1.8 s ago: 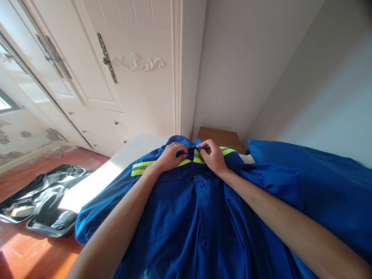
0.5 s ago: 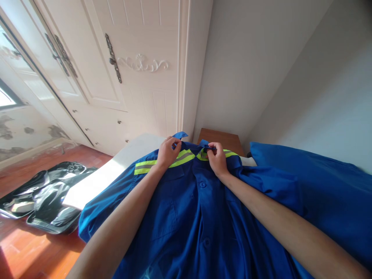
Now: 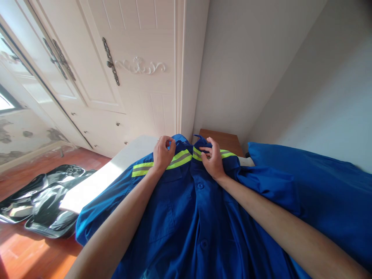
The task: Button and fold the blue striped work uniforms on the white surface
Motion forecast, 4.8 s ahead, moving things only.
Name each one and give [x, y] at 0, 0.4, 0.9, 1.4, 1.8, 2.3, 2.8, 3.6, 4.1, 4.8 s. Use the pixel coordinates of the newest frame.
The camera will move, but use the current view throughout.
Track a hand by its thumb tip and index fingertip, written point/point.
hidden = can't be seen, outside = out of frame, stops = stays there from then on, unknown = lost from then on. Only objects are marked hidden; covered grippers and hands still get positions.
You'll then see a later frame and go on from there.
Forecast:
left hand: [174, 142]/[174, 142] [189, 159]/[191, 159] [180, 152]/[184, 147] [179, 141]/[175, 145] [177, 141]/[174, 150] [168, 134]/[170, 141] [173, 148]/[169, 147] [175, 149]/[168, 144] [165, 140]/[167, 146] [173, 139]/[170, 139]
right hand: [203, 153]/[206, 139] [199, 156]/[194, 149] [189, 165]/[183, 163] [191, 163]/[186, 158] [209, 156]/[204, 141] [206, 154]/[205, 152] [210, 153]/[204, 147] [215, 138]/[221, 130] [212, 144]/[215, 136] [215, 153]/[201, 135]

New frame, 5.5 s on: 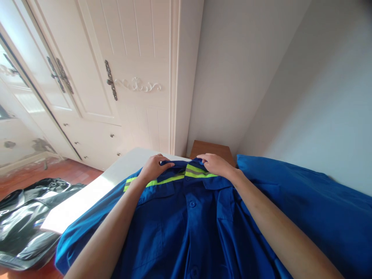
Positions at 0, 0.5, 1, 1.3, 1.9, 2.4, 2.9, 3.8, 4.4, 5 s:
left hand: [175, 164]/[171, 163] [169, 155]/[167, 162] [165, 155]/[164, 160] [161, 159]/[161, 154] [163, 153]/[164, 157] [163, 150]/[161, 156] [160, 151]/[159, 157] [155, 155]/[154, 153] [164, 162]/[168, 158] [167, 161]/[169, 156]
right hand: [204, 162]/[196, 160] [205, 158]/[209, 153] [214, 161]/[212, 147] [213, 163]/[209, 159] [211, 148]/[210, 148] [208, 161]/[207, 161] [213, 143]/[211, 147] [214, 156]/[213, 150] [194, 160]/[186, 158] [184, 144]/[184, 147]

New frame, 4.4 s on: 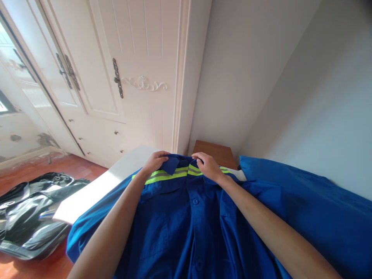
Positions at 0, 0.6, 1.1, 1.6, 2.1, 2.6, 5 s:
left hand: [169, 160]/[173, 156] [173, 158]/[174, 154] [164, 155]/[171, 153] [166, 150]/[172, 158] [172, 157]/[173, 164] [159, 144]/[159, 154] unknown
right hand: [199, 159]/[190, 157] [188, 143]/[189, 146] [196, 146]/[195, 150] [199, 145]/[196, 144] [202, 149]/[199, 148] [199, 146]/[198, 147] [189, 158]/[188, 160]

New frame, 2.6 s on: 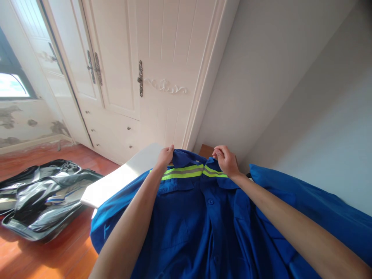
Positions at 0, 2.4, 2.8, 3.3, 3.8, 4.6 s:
blue work shirt with reflective stripes: [205, 221] [199, 225] [200, 226] stops
right hand: [216, 149]/[215, 151] [200, 160]/[200, 162] [193, 160]/[191, 155] [191, 156]/[188, 157] [189, 157]/[184, 153] [189, 152]/[186, 151]

